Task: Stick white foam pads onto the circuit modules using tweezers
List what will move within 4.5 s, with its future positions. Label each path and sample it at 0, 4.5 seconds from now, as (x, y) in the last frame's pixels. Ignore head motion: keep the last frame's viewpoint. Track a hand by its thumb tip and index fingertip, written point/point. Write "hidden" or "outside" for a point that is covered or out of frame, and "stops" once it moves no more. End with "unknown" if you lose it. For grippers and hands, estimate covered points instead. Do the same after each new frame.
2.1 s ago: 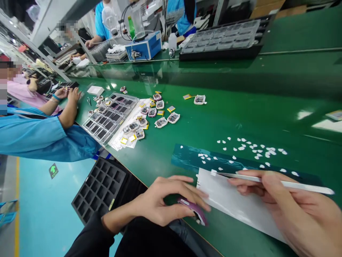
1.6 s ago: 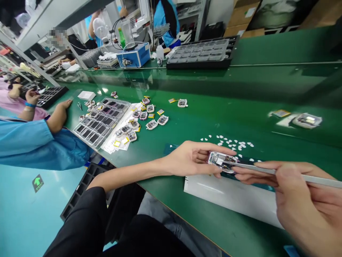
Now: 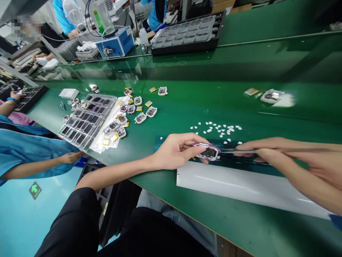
purple circuit module with battery: (207, 152) (184, 134)
left hand: (209, 150)/(211, 149) (206, 141)/(196, 132)

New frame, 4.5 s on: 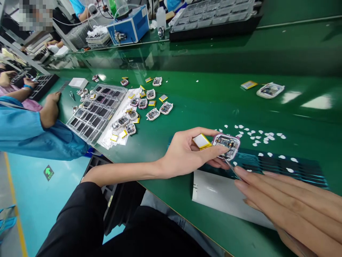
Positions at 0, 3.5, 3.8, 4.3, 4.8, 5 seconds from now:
metal tweezers: hidden hidden (298, 221) (305, 215) (320, 226) (302, 224)
purple circuit module with battery: (226, 146) (183, 79) stops
white circuit module with battery: (270, 90) (248, 174) (246, 176) (238, 168) (241, 178) (242, 178)
left hand: (250, 155)/(226, 138) (270, 175)/(246, 157) (260, 175)/(252, 168) (242, 160)/(255, 162) (243, 174)/(260, 177) (244, 173)/(259, 178)

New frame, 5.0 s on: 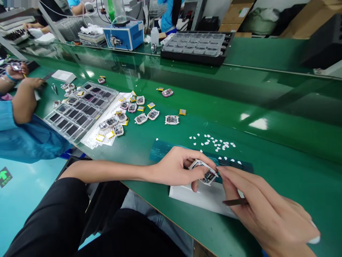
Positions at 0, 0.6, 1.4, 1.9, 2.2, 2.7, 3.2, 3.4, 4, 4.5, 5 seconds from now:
metal tweezers: (236, 202) (254, 204) (291, 209) (274, 194) (289, 195) (238, 196) (228, 196) (219, 198) (229, 177) (241, 180) (217, 185)
white circuit module with battery: (204, 172) (202, 162) (216, 177) (218, 178) (215, 175) (207, 167) (205, 171) (204, 173) (207, 177) (211, 177) (168, 204)
left hand: (207, 170)/(216, 174) (205, 172)/(220, 183) (211, 198)/(216, 195) (216, 200)/(217, 191) (212, 180)/(225, 190) (211, 166)/(216, 164) (208, 173)/(206, 163) (207, 179)/(205, 167) (210, 181)/(205, 171) (223, 186)/(219, 174) (169, 208)/(170, 202)

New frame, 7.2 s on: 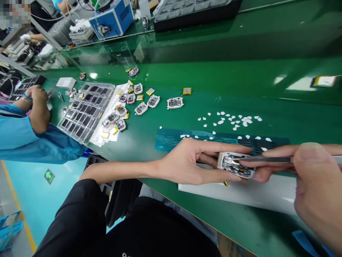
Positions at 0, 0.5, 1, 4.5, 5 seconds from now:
metal tweezers: (286, 161) (300, 154) (314, 146) hidden hidden
white circuit module with battery: (236, 165) (236, 165) hidden (169, 127) (179, 126)
left hand: (245, 184)/(250, 149) (239, 175)/(249, 150) (226, 156)/(233, 157) (226, 130)/(193, 137) (223, 130)/(201, 127)

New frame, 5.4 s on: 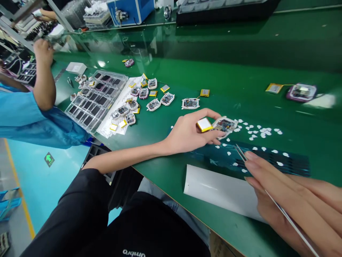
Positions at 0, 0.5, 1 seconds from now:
metal tweezers: hidden (290, 224) outside
white circuit module with battery: (224, 126) (228, 103) (250, 82)
left hand: (233, 133)/(221, 123) (211, 122)/(216, 116) (219, 186)/(231, 171)

